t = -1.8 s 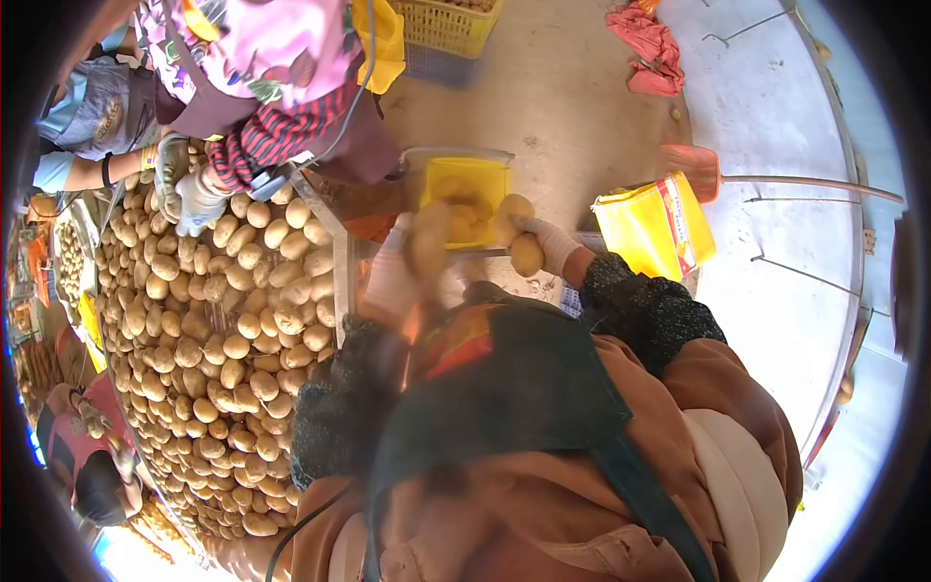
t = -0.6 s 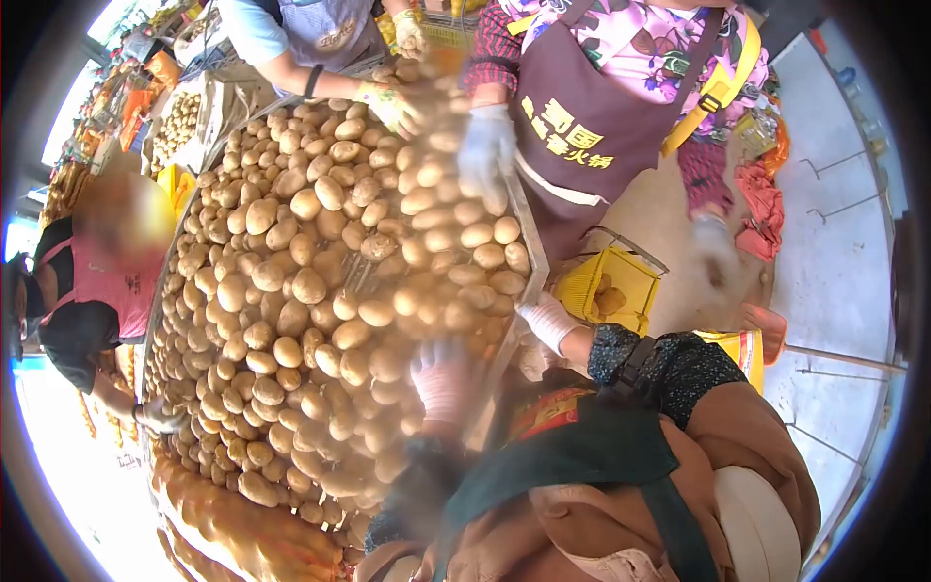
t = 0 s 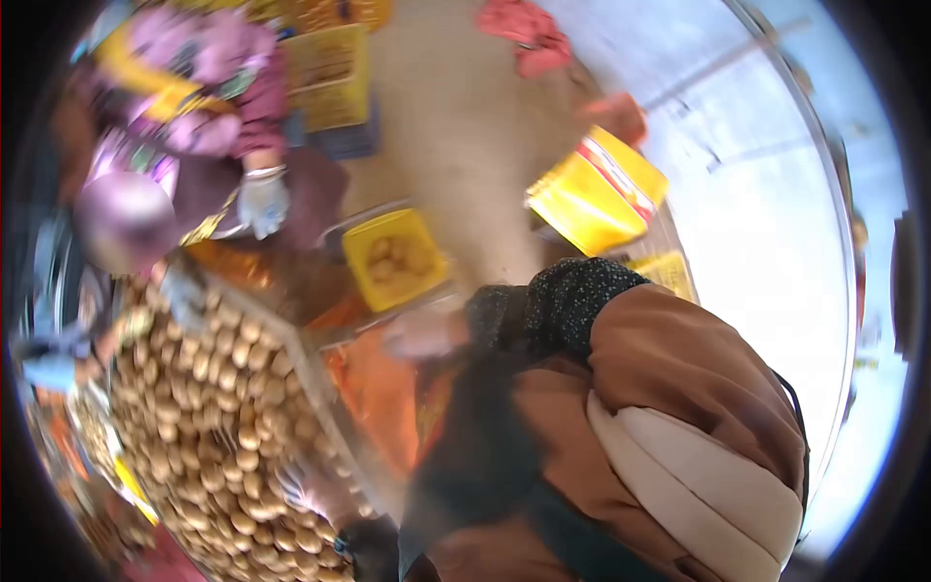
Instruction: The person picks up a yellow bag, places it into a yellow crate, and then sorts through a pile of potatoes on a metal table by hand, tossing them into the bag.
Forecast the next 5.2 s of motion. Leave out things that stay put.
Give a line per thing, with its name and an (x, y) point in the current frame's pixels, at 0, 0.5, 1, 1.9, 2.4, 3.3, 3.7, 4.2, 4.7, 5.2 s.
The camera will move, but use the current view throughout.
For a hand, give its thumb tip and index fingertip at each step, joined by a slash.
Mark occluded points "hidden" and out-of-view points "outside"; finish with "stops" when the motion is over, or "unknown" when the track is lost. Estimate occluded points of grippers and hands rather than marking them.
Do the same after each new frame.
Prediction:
yellow mesh potato bag: hidden (604, 194) (604, 194) (598, 194) (619, 180) (626, 138) (621, 156) (597, 133) (599, 149) (542, 224)
left hand: (323, 459)/(292, 449) (422, 382)/(409, 377) (445, 328)/(434, 320) (509, 227)/(495, 222) (520, 223)/(505, 216) (643, 143)/(635, 145) (628, 133)/(623, 136) (608, 145)/(608, 140) (612, 175)/(607, 166) (542, 236)/(531, 227)
right hand: (397, 352)/(400, 354) (573, 260)/(573, 257) (604, 258)/(605, 255) (644, 201)/(650, 203) (659, 184)/(659, 185) (649, 148)/(651, 148) (655, 153)/(653, 155) (670, 197)/(676, 202) (620, 167)/(606, 162) (574, 244)/(569, 248)

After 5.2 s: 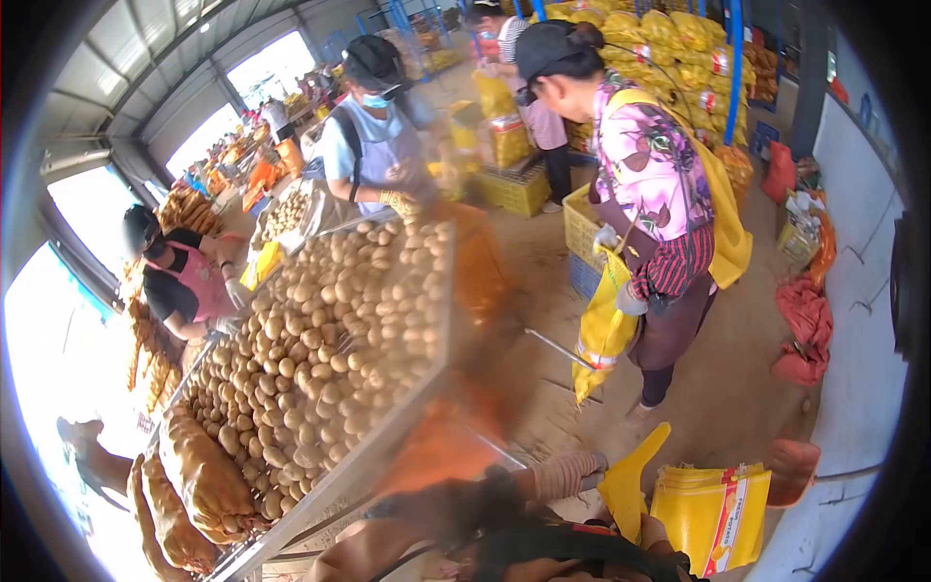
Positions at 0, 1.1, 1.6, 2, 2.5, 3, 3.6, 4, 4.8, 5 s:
yellow mesh potato bag: (628, 483) (583, 383) (538, 363) (515, 342) (518, 359) (597, 433) (537, 416) (514, 387) (552, 374) (555, 374)
left hand: (598, 481)/(603, 471) (527, 396)/(533, 402) (498, 390)/(509, 386) (480, 370)/(488, 369) (495, 380)/(500, 383) (538, 457)/(542, 460) (510, 402)/(520, 363) (500, 368)/(502, 367) (530, 346)/(526, 343) (529, 350)/(523, 348)
right hand: (632, 519)/(628, 518) (524, 411)/(524, 396) (512, 391)/(511, 384) (501, 365)/(500, 359) (532, 362)/(531, 358) (614, 464)/(625, 444) (531, 407)/(531, 403) (556, 400)/(557, 401) (596, 383)/(598, 377) (597, 379)/(599, 372)

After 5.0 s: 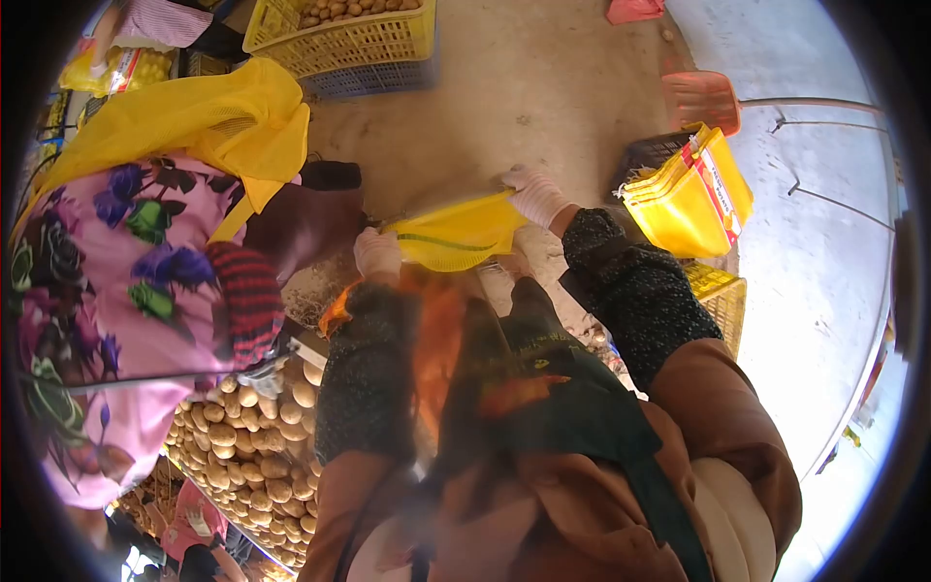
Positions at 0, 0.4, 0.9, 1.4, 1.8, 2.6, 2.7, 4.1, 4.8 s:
yellow mesh potato bag: (455, 233) (458, 231) (478, 280) (489, 283) (485, 288) (459, 292) stops
oval potato: hidden hidden hidden hidden hidden hidden hidden (354, 518) (400, 554)
left hand: (392, 233)/(382, 236) (404, 246)/(387, 235) (428, 320)/(410, 309) (445, 328)/(430, 320) (442, 335)/(426, 323) (453, 532)/(437, 548) (448, 534)/(430, 554) (342, 500)/(318, 503) (369, 570)/(375, 555)
right hand: (510, 194)/(499, 182) (516, 205)/(500, 185) (544, 286)/(548, 245) (547, 297)/(550, 264) (547, 294)/(547, 261) (510, 385)/(483, 378) (491, 430)/(463, 431) (327, 517)/(335, 515) (386, 566)/(371, 554)

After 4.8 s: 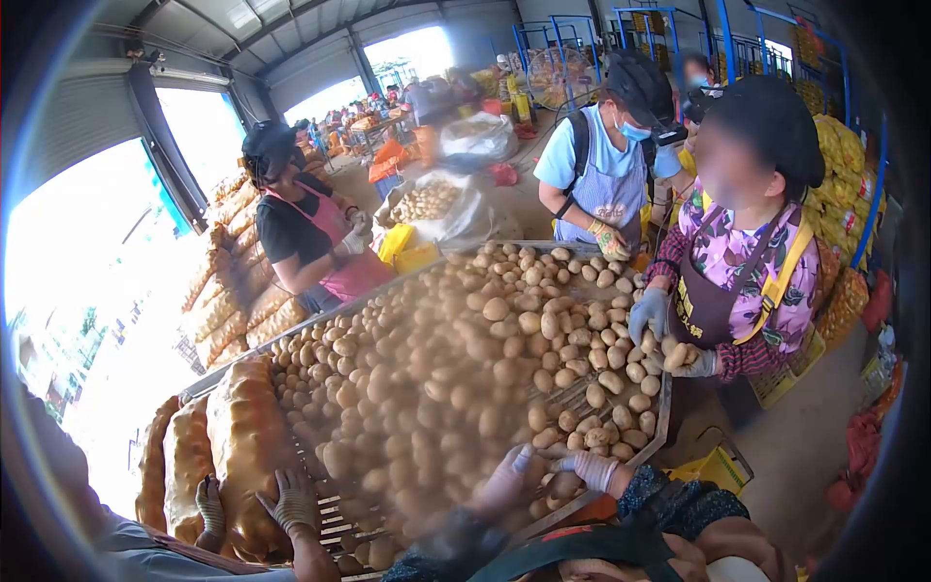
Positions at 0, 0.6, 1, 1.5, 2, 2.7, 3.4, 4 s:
oval potato: (564, 482) (609, 475) (633, 463) (653, 470) (672, 476) hidden hidden hidden
left hand: (531, 450)/(546, 458) (589, 468)/(584, 441) (613, 463)/(603, 441) (652, 470)/(645, 456) (646, 480)/(642, 470) (581, 500)/(560, 479) (575, 494)/(557, 475) (492, 446)/(485, 438)
right hand: (547, 468)/(532, 456) (597, 458)/(582, 451) (627, 440)/(612, 440) (642, 444)/(636, 440) (672, 449)/(661, 447) (705, 492)/(707, 491) (700, 495)/(706, 490) (703, 485)/(704, 479)

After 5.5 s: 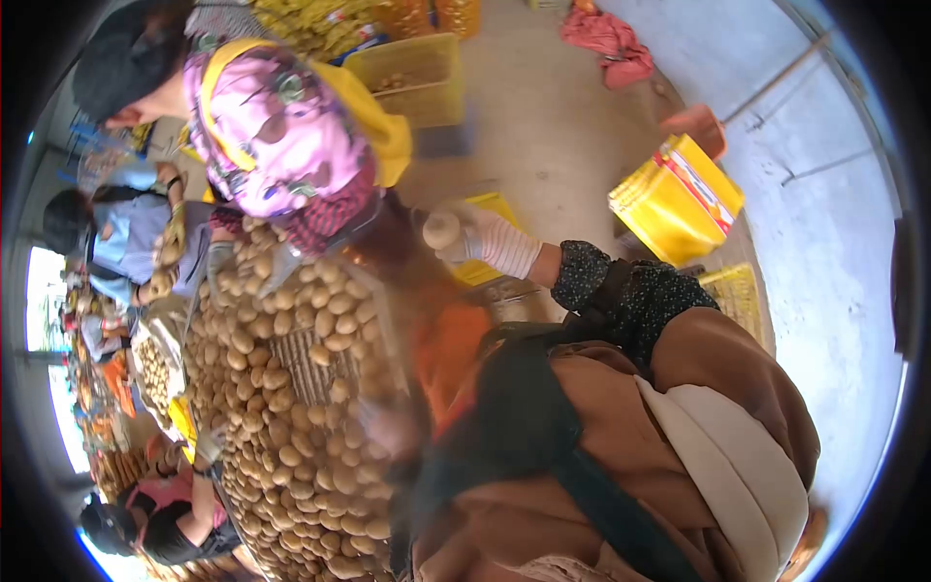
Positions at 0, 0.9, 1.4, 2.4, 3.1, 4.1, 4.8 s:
round potato: (442, 230) (695, 314) hidden hidden hidden hidden hidden
left hand: (401, 393)/(359, 396) (382, 405)/(348, 407) (383, 407)/(357, 407) (355, 462)/(328, 470) (321, 474)/(304, 481) (286, 441)/(278, 438) (283, 485)/(287, 475)
right hand: (441, 258)/(431, 218) (679, 324)/(681, 320) (516, 291)/(513, 292) (355, 374)/(351, 361) (348, 370)/(344, 364) (345, 347)/(339, 343) (348, 359)/(343, 355)

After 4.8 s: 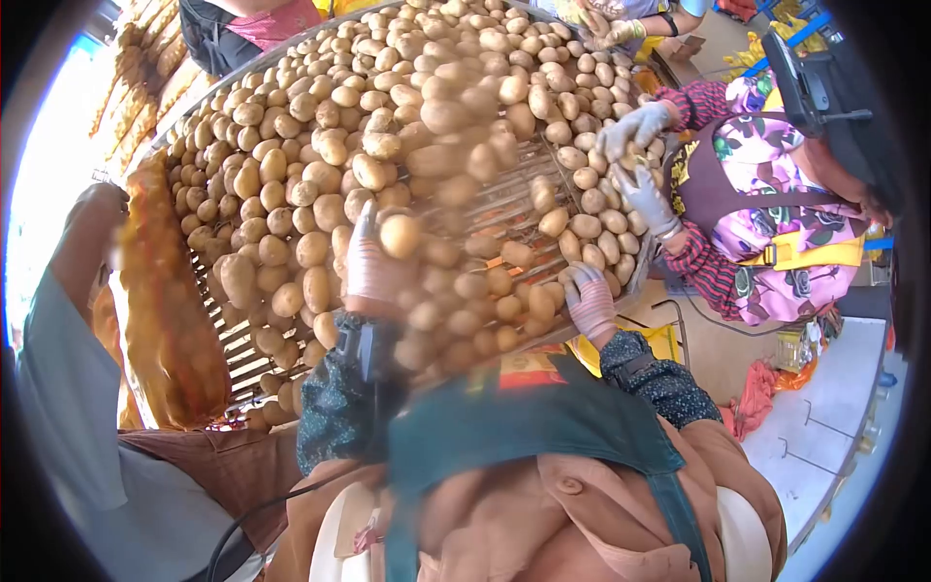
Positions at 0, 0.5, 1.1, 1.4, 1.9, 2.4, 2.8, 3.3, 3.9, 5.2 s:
pair of round potatoes: (399, 236) (378, 148) (361, 237) (356, 247) (357, 242) (382, 249) (500, 273) (649, 360) (651, 397) hidden
pair of large potatoes: hidden hidden hidden (432, 162) (429, 188) (499, 202) (583, 265) (685, 354) (672, 428) hidden
left hand: (376, 205)/(392, 206) (386, 170)/(365, 159) (339, 224)/(362, 211) (329, 223)/(360, 213) (330, 216)/(368, 210) (357, 224)/(387, 212) (488, 236)/(512, 225) (665, 332)/(663, 322) (665, 379)/(663, 377) (406, 255)/(386, 231)
right hand: (568, 282)/(569, 273) (555, 276)/(555, 267) (432, 181)/(423, 152) (430, 158)/(429, 129) (457, 195)/(450, 179) (510, 184)/(482, 193) (612, 250)/(570, 232) (672, 375)/(692, 334) (686, 416)/(672, 409) (531, 311)/(528, 295)

